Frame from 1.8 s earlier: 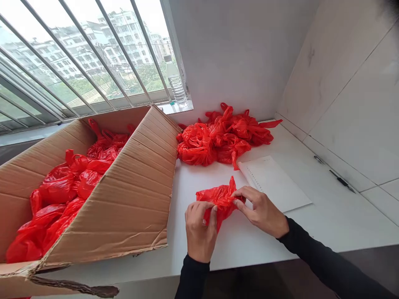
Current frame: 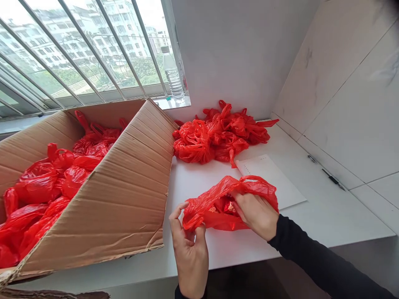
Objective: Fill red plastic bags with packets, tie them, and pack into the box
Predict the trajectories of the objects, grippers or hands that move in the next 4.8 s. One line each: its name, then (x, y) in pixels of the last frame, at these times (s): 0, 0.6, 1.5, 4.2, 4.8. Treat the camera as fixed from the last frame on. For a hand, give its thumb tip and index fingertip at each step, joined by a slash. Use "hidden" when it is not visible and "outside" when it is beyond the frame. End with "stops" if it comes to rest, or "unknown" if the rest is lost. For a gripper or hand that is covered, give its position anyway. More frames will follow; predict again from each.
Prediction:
red plastic bag of packets: (228, 205) (221, 209) (228, 214) (200, 201) (210, 198)
left hand: (202, 217)/(190, 207) (200, 207)/(192, 207) unknown
right hand: (236, 201)/(232, 199) (226, 213)/(216, 211) (256, 207)/(248, 179) (212, 180)/(215, 182) (214, 171)/(203, 170)

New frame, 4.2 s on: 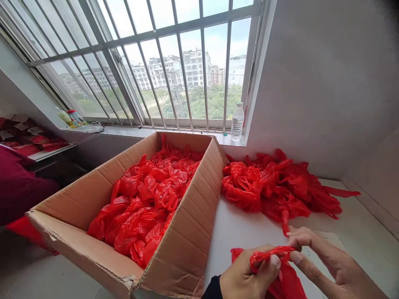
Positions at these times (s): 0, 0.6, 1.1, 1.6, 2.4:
red plastic bag of packets: (274, 274) (284, 276) (288, 278) (280, 269) (269, 272)
left hand: (276, 256)/(282, 264) (288, 279)/(291, 263) (281, 263)/(290, 252) (251, 260)/(256, 238) (267, 286)/(274, 259)
right hand: (292, 259)/(292, 259) (291, 246)/(272, 231) (292, 253)/(288, 264) (303, 241)/(299, 248) (272, 277)/(263, 258)

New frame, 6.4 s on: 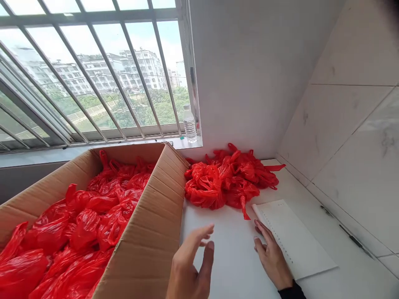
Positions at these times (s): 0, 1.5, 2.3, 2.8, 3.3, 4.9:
red plastic bag of packets: (205, 186) (240, 259) (243, 262) (251, 264) (257, 262) (258, 261)
right hand: (257, 238)/(255, 223) (265, 262)/(263, 241) (269, 265)/(264, 270) (271, 263)/(266, 251) (277, 263)/(272, 262) (294, 248)/(289, 247)

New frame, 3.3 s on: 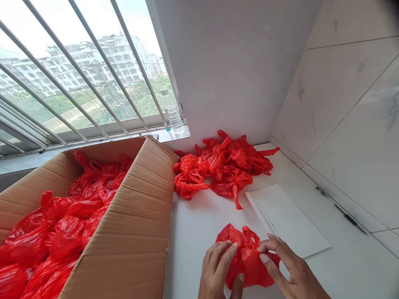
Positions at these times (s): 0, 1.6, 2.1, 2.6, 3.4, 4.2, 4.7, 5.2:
red plastic bag of packets: (246, 257) (245, 257) (241, 257) (249, 263) (243, 272) (244, 274) (251, 276) (253, 275)
right hand: (265, 257)/(261, 256) (283, 242)/(279, 239) (278, 263)/(269, 250) (267, 271)/(260, 264) (261, 265)/(252, 257) (259, 266)/(245, 258) (275, 263)/(266, 267) (281, 282)/(264, 285)

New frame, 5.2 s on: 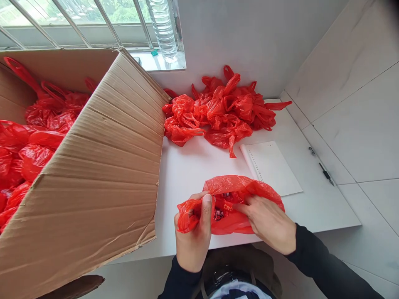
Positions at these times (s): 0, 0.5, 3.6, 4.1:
red plastic bag of packets: (232, 205) (227, 204) (229, 225) (221, 222)
left hand: (209, 198)/(214, 197) (203, 207)/(204, 193) (236, 230)/(232, 198) (196, 235)/(197, 211)
right hand: (253, 210)/(238, 212) (249, 206)/(237, 186) unknown

